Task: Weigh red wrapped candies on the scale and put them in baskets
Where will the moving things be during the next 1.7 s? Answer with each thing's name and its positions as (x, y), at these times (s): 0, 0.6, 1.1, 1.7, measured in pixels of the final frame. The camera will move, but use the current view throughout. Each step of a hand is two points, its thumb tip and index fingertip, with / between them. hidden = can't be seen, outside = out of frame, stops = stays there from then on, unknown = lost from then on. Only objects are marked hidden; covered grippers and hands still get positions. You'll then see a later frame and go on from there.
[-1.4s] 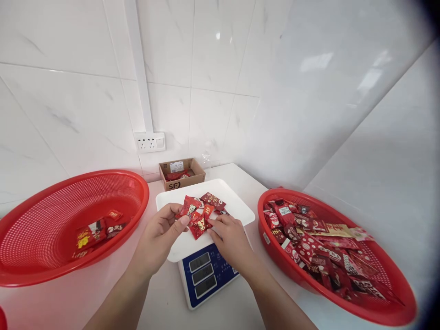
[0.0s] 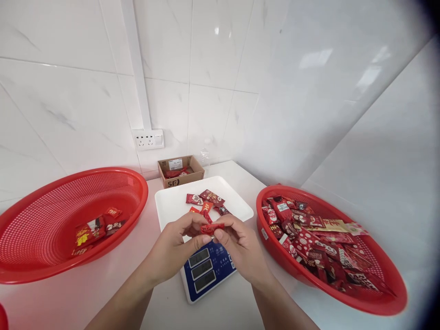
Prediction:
red candy with gold lettering: (212, 228) (211, 234) (207, 234) (199, 223)
left hand: (210, 234)/(210, 232) (203, 222)/(203, 215) (200, 219)/(201, 216) (187, 211)/(187, 206)
right hand: (215, 229)/(213, 232) (218, 238)/(213, 251) (216, 238)/(212, 249) (230, 217)/(221, 220)

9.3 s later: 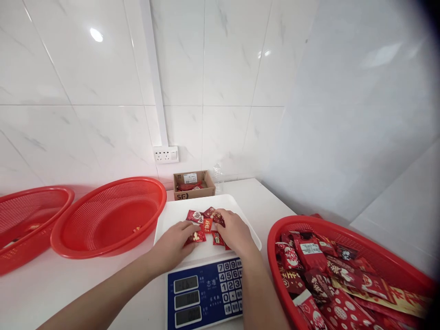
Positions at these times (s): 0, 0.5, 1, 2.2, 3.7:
red candy with gold lettering: (196, 237) (131, 223) (95, 233) stops
dark red patterned packet: (214, 216) (220, 210) (220, 210) (226, 202) (221, 202)
left hand: (193, 238)/(200, 229) (182, 219)/(185, 208) (171, 208)/(179, 201) (180, 214)/(185, 206) (152, 208)/(156, 201)
right hand: (219, 223)/(214, 211) (224, 215)/(221, 205) (224, 214)/(221, 204) (229, 208)/(226, 199) (222, 207)/(218, 199)

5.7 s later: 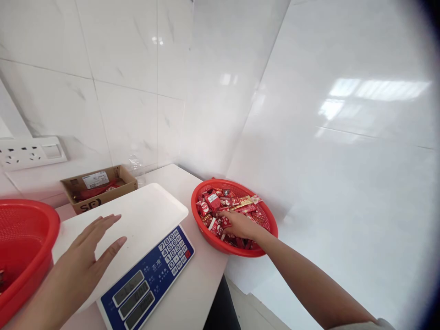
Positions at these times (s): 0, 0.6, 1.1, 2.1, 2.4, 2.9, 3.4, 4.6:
bright red candy with cream lettering: hidden hidden hidden hidden (214, 196) (135, 229) (141, 217) hidden
small red candy with grey label: hidden hidden hidden hidden (206, 203) (124, 245) (100, 253) (123, 216)
dark red packet with gold characters and flowers: hidden hidden hidden hidden hidden (151, 253) (156, 237) (154, 229)
left hand: (119, 233)/(117, 216) (122, 235)/(122, 219) (124, 235)/(125, 220) (125, 238)/(126, 223) (131, 239)/(133, 223) (119, 236)/(121, 253) (90, 239)/(86, 267) (113, 209)/(114, 228)
right hand: (225, 232)/(217, 214) (202, 220)/(196, 205) (229, 230)/(226, 222) (210, 206)/(209, 201) (210, 201)/(208, 191) (136, 230)/(140, 220) (142, 218)/(143, 209) (139, 201)/(138, 214)

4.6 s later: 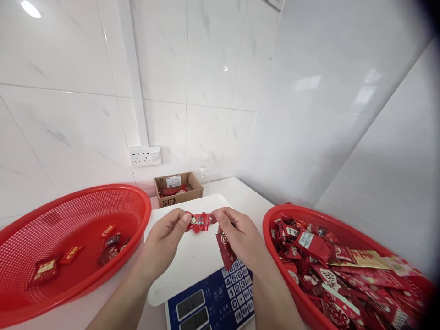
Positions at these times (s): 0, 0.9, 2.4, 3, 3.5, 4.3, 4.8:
small red candy with grey label: (200, 222) (193, 252) stops
dark red packet with gold characters and flowers: (226, 248) (223, 242) (199, 227) (219, 235) (222, 235) (210, 224) (212, 225)
left hand: (192, 212)/(189, 231) (193, 229)/(194, 234) (196, 225)/(197, 216) (204, 238)/(208, 233) (204, 238)/(210, 228) (196, 225)/(199, 219) (197, 226)/(200, 219)
right hand: (214, 210)/(209, 223) (216, 207)/(214, 215) (192, 235)/(193, 243) (199, 232)/(201, 250) (204, 224)/(198, 239) unknown

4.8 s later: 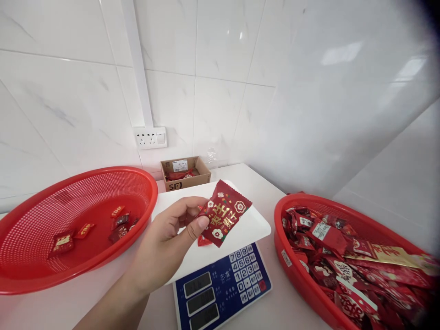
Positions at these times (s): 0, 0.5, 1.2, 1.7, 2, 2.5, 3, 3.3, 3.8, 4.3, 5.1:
dark red packet with gold characters and flowers: (223, 213) (223, 214) (219, 227) (222, 242) (221, 242) (220, 244) (216, 243) (218, 247) (230, 235) (229, 236) (227, 261)
left hand: (207, 213)/(210, 205) (206, 214)/(212, 208) (215, 230)/(222, 217) (214, 250)/(215, 233) (218, 251)/(221, 235) (217, 251)/(224, 242) (210, 247)/(217, 249) (213, 240)/(214, 257) (230, 251)/(218, 240) (216, 243)/(236, 238) (233, 318)/(251, 281)

